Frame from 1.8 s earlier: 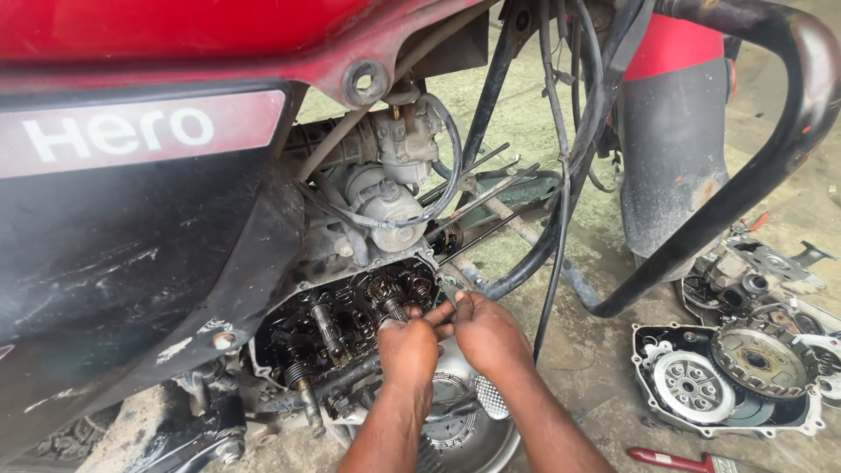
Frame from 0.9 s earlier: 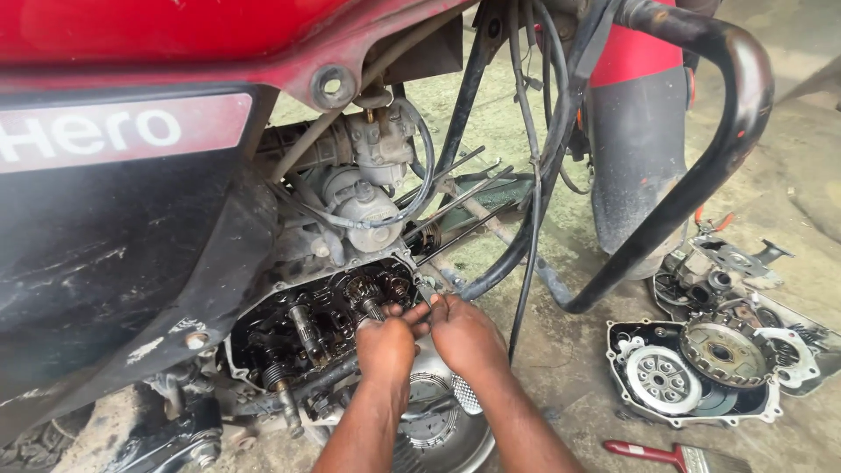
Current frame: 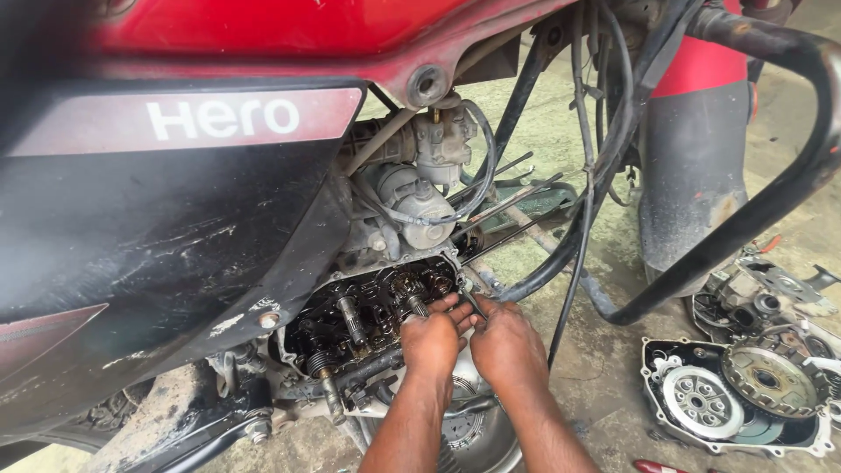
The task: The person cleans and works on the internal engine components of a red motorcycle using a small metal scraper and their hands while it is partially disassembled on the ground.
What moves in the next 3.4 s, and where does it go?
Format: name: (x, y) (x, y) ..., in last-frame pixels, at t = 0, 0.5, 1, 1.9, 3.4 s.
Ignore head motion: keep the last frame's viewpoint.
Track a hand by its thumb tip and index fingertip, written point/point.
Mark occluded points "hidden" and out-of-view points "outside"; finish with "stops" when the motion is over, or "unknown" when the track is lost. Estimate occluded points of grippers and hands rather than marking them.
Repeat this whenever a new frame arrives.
right hand: (480, 327)/(479, 295) (479, 322)/(482, 296) (479, 330)/(480, 301) (473, 338)/(466, 315) (482, 341)/(474, 303)

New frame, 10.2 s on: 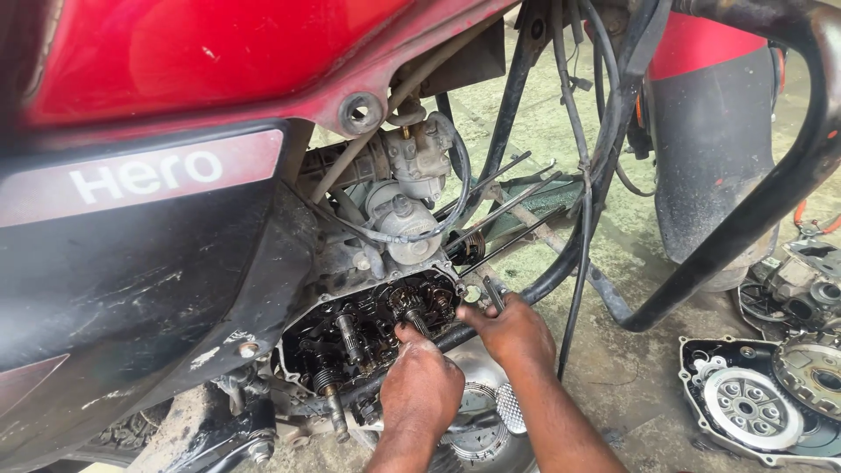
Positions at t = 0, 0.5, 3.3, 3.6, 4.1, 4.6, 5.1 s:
small flat metal scraper: (493, 294) (489, 294) hidden (458, 350) (464, 344) (464, 345) (441, 399)
left hand: (436, 370)/(392, 325) (438, 369)/(390, 327) (401, 447)/(406, 396) (377, 444)/(414, 359) (292, 466)/(322, 437) (295, 450)/(322, 428) (299, 457)/(316, 433)
right hand: (456, 313)/(495, 320) (453, 308)/(495, 321) (430, 370)/(436, 346) (455, 363)/(465, 344) (476, 364)/(475, 341) (466, 362)/(469, 341) (445, 409)/(443, 386)

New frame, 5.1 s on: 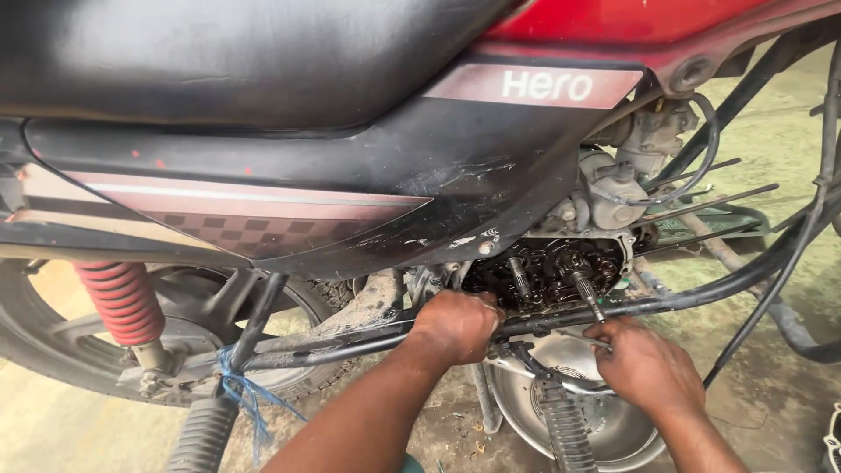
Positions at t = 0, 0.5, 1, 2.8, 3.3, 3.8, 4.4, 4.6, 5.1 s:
small flat metal scraper: (591, 342) (631, 321) (660, 329) hidden hidden hidden (630, 340) (603, 338) (626, 340)
right hand: (596, 350)/(594, 333) (638, 326)/(636, 315) (659, 334)/(669, 329) unknown

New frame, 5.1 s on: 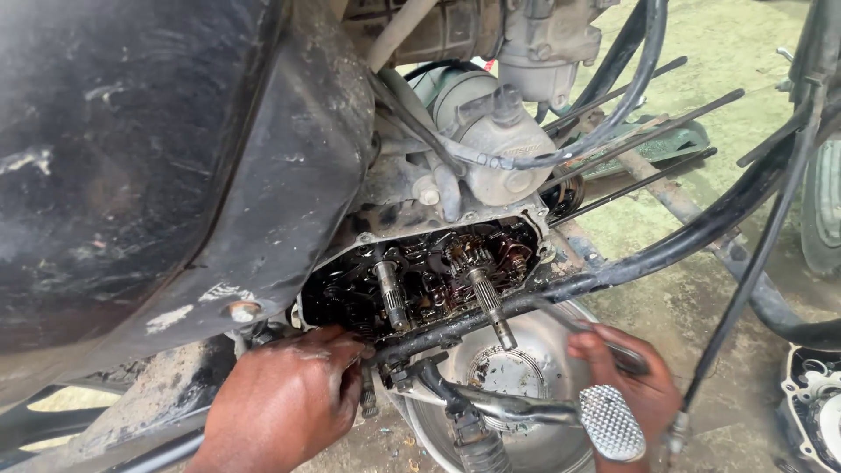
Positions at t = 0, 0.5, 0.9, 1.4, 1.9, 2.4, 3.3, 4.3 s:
small flat metal scraper: (587, 334) (557, 321) (550, 324) (606, 330) (541, 330) (551, 321) (593, 324) (538, 335)
right hand: (580, 333)/(590, 325) (560, 330)/(571, 322) (550, 330)/(562, 320) (586, 330)/(595, 322) (527, 337)/(535, 324) (550, 322)/(560, 314) (578, 324)/(587, 321) (536, 339)/(543, 326)

